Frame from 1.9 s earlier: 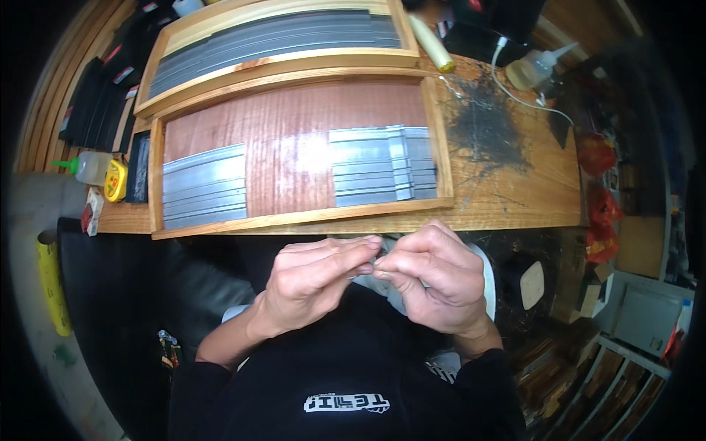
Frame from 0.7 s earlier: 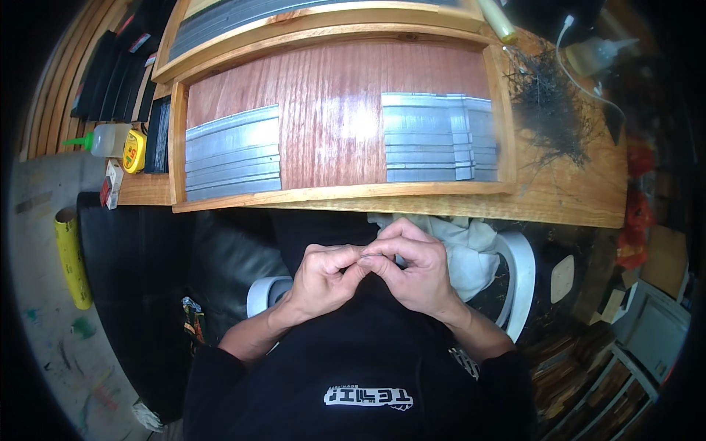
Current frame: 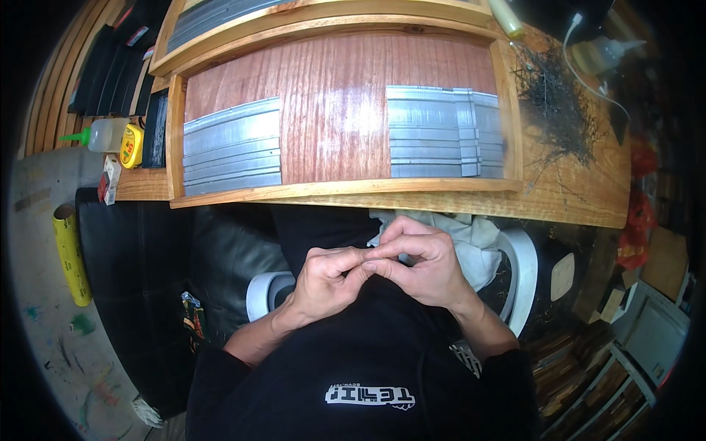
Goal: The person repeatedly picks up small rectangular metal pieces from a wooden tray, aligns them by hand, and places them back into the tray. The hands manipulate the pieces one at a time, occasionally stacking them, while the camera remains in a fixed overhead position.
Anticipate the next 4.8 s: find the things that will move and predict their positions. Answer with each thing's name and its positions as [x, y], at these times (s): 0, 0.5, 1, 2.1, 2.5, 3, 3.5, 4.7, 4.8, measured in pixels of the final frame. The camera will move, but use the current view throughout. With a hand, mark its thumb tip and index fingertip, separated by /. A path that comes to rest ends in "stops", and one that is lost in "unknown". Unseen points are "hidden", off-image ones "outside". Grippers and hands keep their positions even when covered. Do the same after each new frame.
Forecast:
left hand: [376, 264]/[381, 254] [377, 265]/[382, 251] [376, 265]/[383, 251] [377, 265]/[383, 252] [380, 263]/[384, 250] [396, 252]/[405, 235] [392, 229]/[414, 217] [368, 265]/[371, 258] [371, 267]/[376, 257]
right hand: [368, 268]/[369, 256] [371, 265]/[375, 255] [372, 265]/[376, 257] [377, 262]/[378, 254] [380, 259]/[384, 252] [508, 225]/[507, 219] [398, 238]/[396, 219] [360, 263]/[358, 249] [361, 263]/[359, 252]

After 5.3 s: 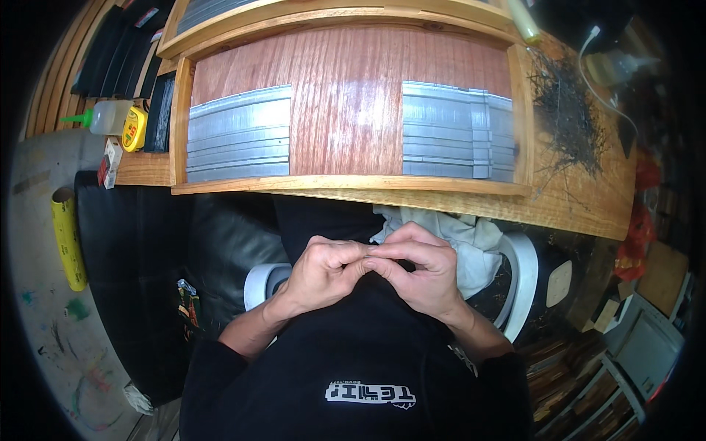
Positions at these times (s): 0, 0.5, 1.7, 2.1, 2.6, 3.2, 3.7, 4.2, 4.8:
stack of small gray metal pieces: hidden hidden [400, 255] [400, 247] [398, 233] hidden hidden hidden hidden
left hand: [376, 265]/[381, 254] [378, 266]/[385, 253] [389, 259]/[396, 243] [404, 248]/[414, 230] [401, 223]/[427, 205] [381, 261]/[384, 249] [383, 264]/[385, 253] [384, 265]/[387, 256] [388, 268]/[393, 258]
right hand: [367, 264]/[369, 250] [370, 264]/[373, 251] [406, 259]/[412, 248] [530, 226]/[536, 219] [408, 237]/[413, 222] [375, 261]/[370, 249] [377, 264]/[373, 254] stops

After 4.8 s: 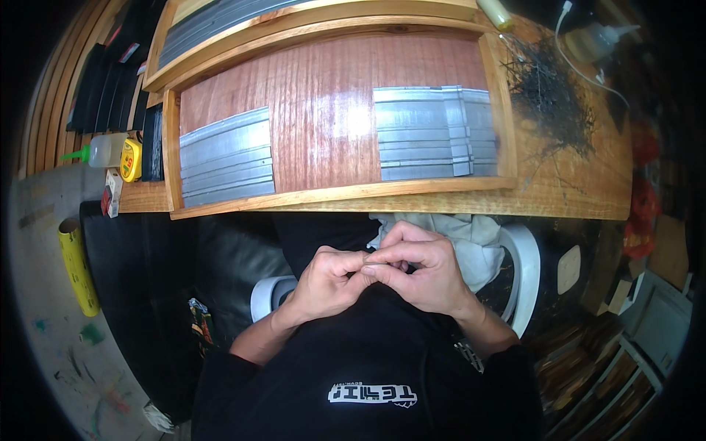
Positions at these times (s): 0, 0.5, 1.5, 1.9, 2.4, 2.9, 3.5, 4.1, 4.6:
stack of small gray metal pieces: hidden [380, 267] [375, 249] [373, 248] [370, 254] [370, 255] [370, 256] hidden hidden
left hand: [382, 272]/[387, 262] [388, 275]/[389, 272] [385, 240]/[393, 240] [382, 247]/[388, 246] [381, 271]/[382, 266] [382, 270]/[385, 262] [382, 270]/[381, 264] [370, 243]/[378, 224] [387, 235]/[414, 214]
right hand: [368, 270]/[369, 260] [375, 264]/[376, 256] [380, 227]/[371, 226] [375, 230]/[368, 226] [373, 264]/[372, 251] [373, 264]/[373, 254] [373, 260]/[375, 252] [580, 182]/[591, 173] [388, 256]/[389, 250]

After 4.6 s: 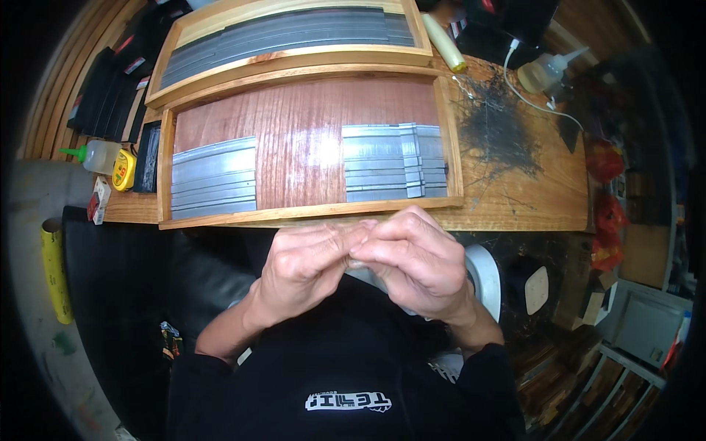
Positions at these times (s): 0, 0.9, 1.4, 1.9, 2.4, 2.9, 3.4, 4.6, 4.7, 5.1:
stack of small gray metal pieces: hidden [341, 263] [333, 274] [333, 275] [335, 272] [335, 279] [364, 248] [353, 273] [354, 281] [348, 283]
left hand: [351, 248]/[374, 227] [349, 267]/[351, 269] [345, 283]/[347, 277] [342, 283]/[344, 281] [343, 274]/[347, 269] [300, 270]/[343, 262] [317, 243]/[337, 239] [363, 267]/[367, 270] [363, 276]/[369, 280] [356, 277]/[365, 275]
right hand: [353, 260]/[353, 251] [339, 256]/[336, 250] [334, 281]/[334, 270] [333, 282]/[332, 272] [345, 266]/[352, 248] [346, 289]/[367, 280] [361, 276]/[384, 277] [364, 268]/[374, 261] [365, 254]/[362, 252] [349, 263]/[341, 253]

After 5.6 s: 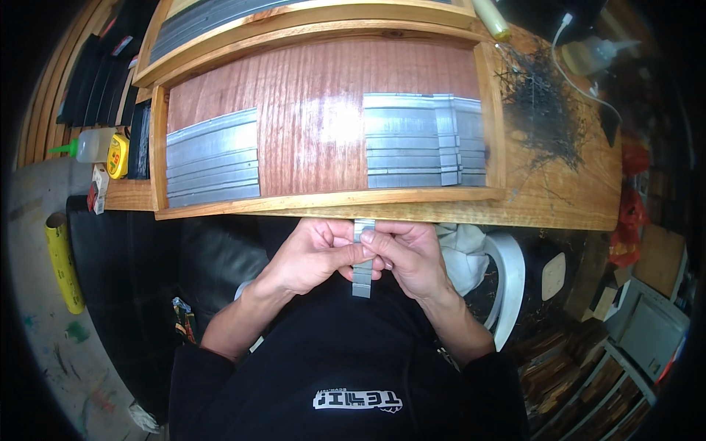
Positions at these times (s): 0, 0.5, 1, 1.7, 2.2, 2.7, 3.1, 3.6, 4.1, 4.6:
stack of small gray metal pieces: [363, 258] [364, 271] [364, 276] [371, 273] [436, 36] outside outside outside stops
left hand: [372, 248]/[382, 246] [372, 266]/[381, 262] [373, 268]/[383, 265] [369, 292]/[367, 288] [439, 82]/outside [447, 69]/[449, 18] [460, 63]/[455, 7] outside outside outside
right hand: [367, 234]/[356, 231] [367, 257]/[357, 245] [366, 256]/[355, 242] [368, 282]/[364, 263] outside outside outside outside outside outside

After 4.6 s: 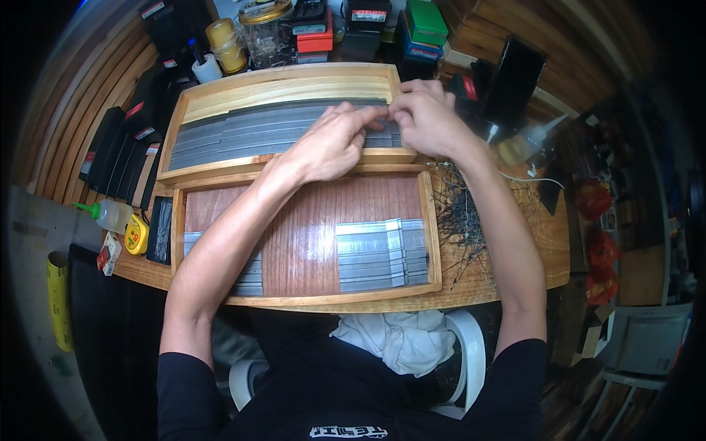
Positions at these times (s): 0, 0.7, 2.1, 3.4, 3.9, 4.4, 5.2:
stack of small gray metal pieces: [252, 257] [252, 257] [252, 257] [252, 257] [247, 257] [211, 267] [333, 339]
thin metal blade tool: hidden hidden hidden [294, 253] [278, 261] [280, 261] hidden
left hand: [356, 132]/[384, 111] [354, 128]/[371, 113] [277, 299]/[267, 282] [262, 276]/[248, 243] [257, 269]/[234, 225] [212, 254]/[215, 244] [334, 333]/[338, 326]
right hand: [404, 123]/[396, 122] [394, 119]/[392, 116] [243, 199]/[268, 226] [321, 251]/[322, 248] [294, 262]/[298, 258] [310, 268]/[309, 262] [347, 356]/[350, 344]

